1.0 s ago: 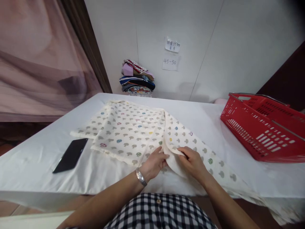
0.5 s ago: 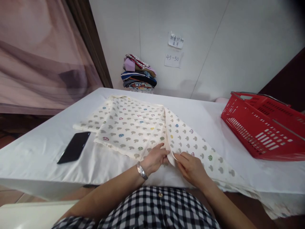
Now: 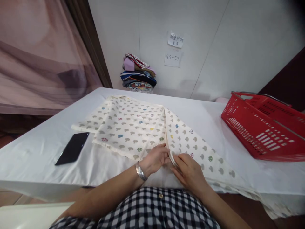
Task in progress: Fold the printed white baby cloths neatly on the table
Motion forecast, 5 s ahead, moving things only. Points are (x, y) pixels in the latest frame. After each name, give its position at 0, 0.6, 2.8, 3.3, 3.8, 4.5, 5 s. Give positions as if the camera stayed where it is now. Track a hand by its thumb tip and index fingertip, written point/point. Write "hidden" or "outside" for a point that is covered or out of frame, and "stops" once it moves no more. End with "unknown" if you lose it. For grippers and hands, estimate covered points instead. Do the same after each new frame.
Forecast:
white mushroom-print baby cloth: (160, 134) (157, 133) (164, 138) (166, 139) (163, 142) (162, 142) (165, 147)
right hand: (174, 167)/(172, 159) (185, 160)/(178, 153) unknown

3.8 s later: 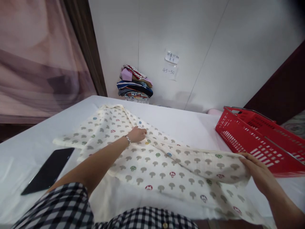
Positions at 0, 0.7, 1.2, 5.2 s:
white mushroom-print baby cloth: (160, 159) (159, 159) (162, 166) (154, 168)
left hand: (143, 136)/(145, 136) (144, 137)/(146, 136) (175, 145)/(168, 147) (95, 175)/(105, 172)
right hand: (240, 158)/(237, 156) (241, 153)/(239, 151) (219, 136)/(213, 134) unknown

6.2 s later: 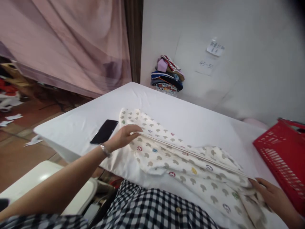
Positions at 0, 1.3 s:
white mushroom-print baby cloth: (183, 160) (189, 164)
left hand: (140, 134)/(143, 133) (154, 123)/(154, 124)

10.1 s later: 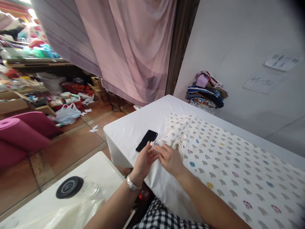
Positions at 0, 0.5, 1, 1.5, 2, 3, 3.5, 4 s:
white mushroom-print baby cloth: (224, 162) (224, 163) (223, 162) (235, 169) (263, 177) (254, 180) (252, 178) (282, 196)
left hand: (152, 144)/(156, 147) (153, 147)/(154, 151) (144, 102)/(145, 104) (154, 104)/(154, 108) (297, 188)/(286, 185) (211, 177)/(216, 170) (203, 170)/(212, 166) (218, 187)/(226, 186)
right hand: (159, 153)/(154, 147) (156, 160)/(154, 148) (174, 171)/(172, 159) (186, 176)/(181, 172) (260, 223)/(251, 222) (284, 193)/(284, 193) outside outside

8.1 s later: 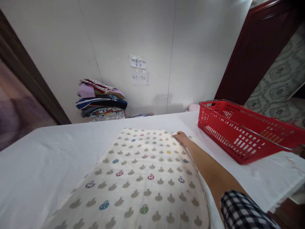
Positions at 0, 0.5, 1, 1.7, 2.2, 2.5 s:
white mushroom-print baby cloth: (141, 172) (144, 171) (144, 172) (143, 172) (146, 172) (148, 173)
right hand: (174, 135)/(175, 135) (189, 137)/(192, 133) (190, 139)/(191, 133) (191, 137)/(191, 131) (194, 137)/(194, 130) (195, 139)/(196, 133)

